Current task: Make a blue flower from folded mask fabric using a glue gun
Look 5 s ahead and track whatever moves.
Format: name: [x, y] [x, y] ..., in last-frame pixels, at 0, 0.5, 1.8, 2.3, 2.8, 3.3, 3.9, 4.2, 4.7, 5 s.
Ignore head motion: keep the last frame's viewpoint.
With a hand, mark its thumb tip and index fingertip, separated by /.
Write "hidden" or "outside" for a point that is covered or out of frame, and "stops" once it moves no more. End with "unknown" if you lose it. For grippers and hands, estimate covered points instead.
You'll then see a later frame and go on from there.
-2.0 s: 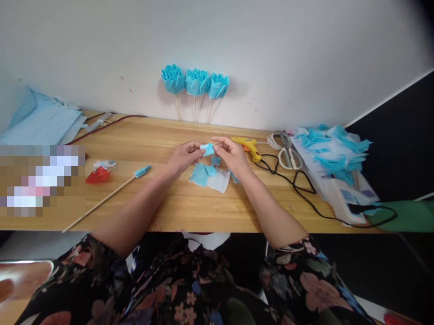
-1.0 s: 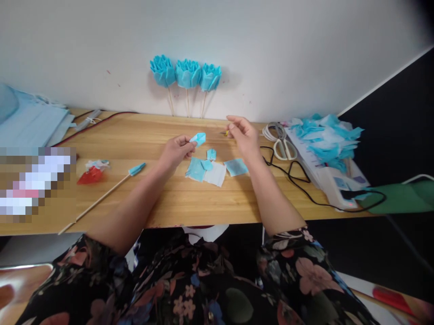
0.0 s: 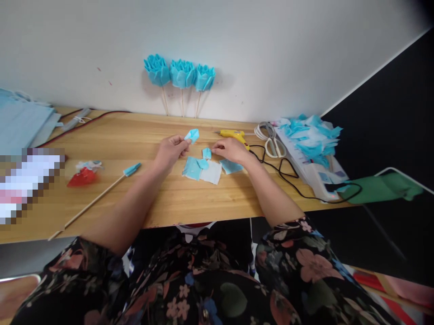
folded blue fabric petal: [193, 135] [192, 137] [192, 146] stops
folded blue fabric petal: [207, 153] [207, 153] [210, 138] [197, 144] [202, 140] [201, 138] [186, 129] [176, 125] [180, 128] [183, 130]
left hand: [192, 141]/[187, 146] [190, 141]/[185, 149] [186, 148]/[181, 156] [187, 151]/[181, 159] [184, 139]/[182, 150] [204, 144]/[198, 145] [185, 138]/[183, 140] [176, 133]/[174, 136] [180, 136]/[178, 139] [184, 137]/[181, 140]
right hand: [212, 150]/[212, 152] [212, 149]/[211, 153] [211, 137]/[212, 141] [198, 143]/[202, 145] [205, 137]/[206, 141] [207, 139]/[207, 141] [242, 120]/[234, 127] [246, 130]/[243, 129] [242, 134]/[243, 137] [233, 140]/[240, 143]

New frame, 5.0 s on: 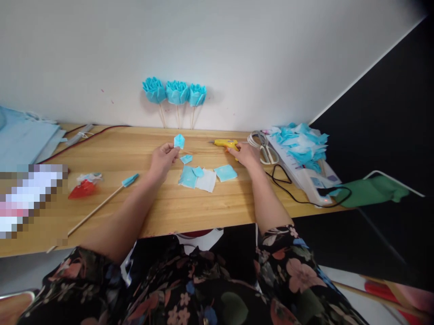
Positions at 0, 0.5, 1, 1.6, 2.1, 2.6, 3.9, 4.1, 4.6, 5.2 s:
yellow hot glue gun: [228, 144] [221, 126] [214, 105] [207, 132] [205, 132] [211, 111] [211, 130] stops
right hand: [228, 148]/[235, 152] [228, 141]/[230, 138] [222, 141]/[221, 141] [209, 155]/[208, 158] [208, 154]/[207, 157] [224, 137]/[212, 148] [210, 153]/[212, 157] [210, 153]/[212, 158] stops

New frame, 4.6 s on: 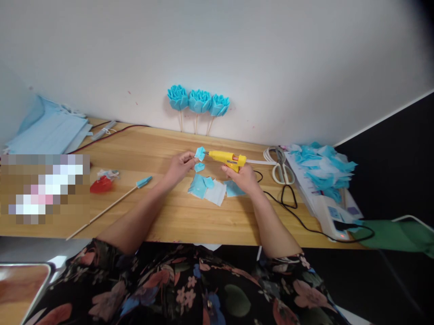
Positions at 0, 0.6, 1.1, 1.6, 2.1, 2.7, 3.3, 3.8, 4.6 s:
right hand: [222, 167]/[226, 173] [222, 167]/[225, 173] [222, 167]/[224, 171] [223, 165]/[224, 169] [224, 167]/[221, 168] [221, 170]/[221, 173] [222, 168]/[225, 173] [224, 166]/[228, 173] [232, 168]/[235, 151]

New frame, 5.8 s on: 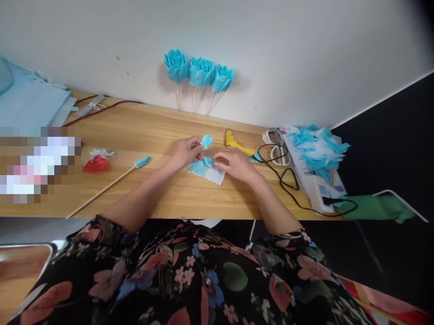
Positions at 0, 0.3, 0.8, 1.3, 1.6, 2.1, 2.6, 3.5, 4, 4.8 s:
folded blue fabric petal: [208, 162] [214, 155] [217, 140] [215, 148] stops
left hand: [202, 148]/[202, 150] [201, 147]/[202, 150] [202, 141]/[199, 144] [204, 143]/[203, 146] [205, 146]/[205, 149] [206, 148]/[207, 150] [206, 149]/[207, 151] [213, 149]/[209, 151] [210, 150]/[207, 152] [209, 150]/[205, 152]
right hand: [213, 163]/[211, 163] [219, 156]/[216, 158] [224, 138]/[224, 137] [220, 145]/[220, 133] [220, 145]/[222, 126] [219, 147]/[218, 129] [218, 145]/[216, 139] [218, 146]/[220, 146] [218, 145]/[214, 135] [221, 142]/[215, 132]

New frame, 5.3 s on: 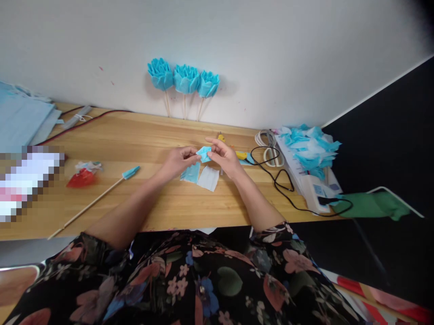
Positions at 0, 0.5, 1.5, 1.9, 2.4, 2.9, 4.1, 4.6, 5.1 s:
yellow hot glue gun: [235, 152] [234, 146] [234, 136] [219, 145] [216, 145] [216, 145] [222, 142] [220, 143] [223, 146]
folded blue fabric petal: [204, 153] [199, 147] [183, 131] [185, 133] [187, 134] [187, 134] [187, 134] [187, 134] [175, 126]
folded blue fabric petal: [206, 156] [202, 151] [185, 135] [188, 136] [190, 137] [190, 138] [190, 138] [189, 137] [179, 129]
left hand: [200, 156]/[199, 158] [196, 153]/[191, 157] [180, 139]/[177, 145] [183, 140]/[180, 146] [185, 141]/[183, 147] [185, 141]/[182, 147] [187, 141]/[181, 148] [186, 140]/[181, 147] [176, 134]/[172, 140]
right hand: [206, 153]/[204, 139] [215, 146]/[209, 136] [230, 141]/[231, 125] [217, 149]/[211, 142] [213, 152]/[209, 141] [212, 151]/[209, 140] [216, 148]/[214, 137] [215, 149]/[213, 136] [220, 154]/[221, 132]

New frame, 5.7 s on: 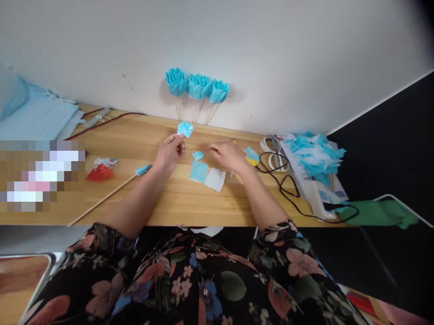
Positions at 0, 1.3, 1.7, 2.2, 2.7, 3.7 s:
folded blue fabric petal: [198, 155] [212, 152] [212, 152] [213, 153] [212, 155] [212, 150]
folded blue fabric petal: [184, 129] [205, 142] [206, 143] stops
folded blue fabric petal: [188, 132] [208, 145] [209, 146] stops
left hand: [184, 135]/[181, 142] [204, 149]/[200, 153] [204, 149]/[201, 154] [207, 151]/[202, 156] stops
right hand: [213, 150]/[207, 151] [218, 150]/[219, 141] [217, 151]/[218, 137] [218, 150]/[218, 135] [217, 152]/[216, 137] [217, 150]/[216, 133]

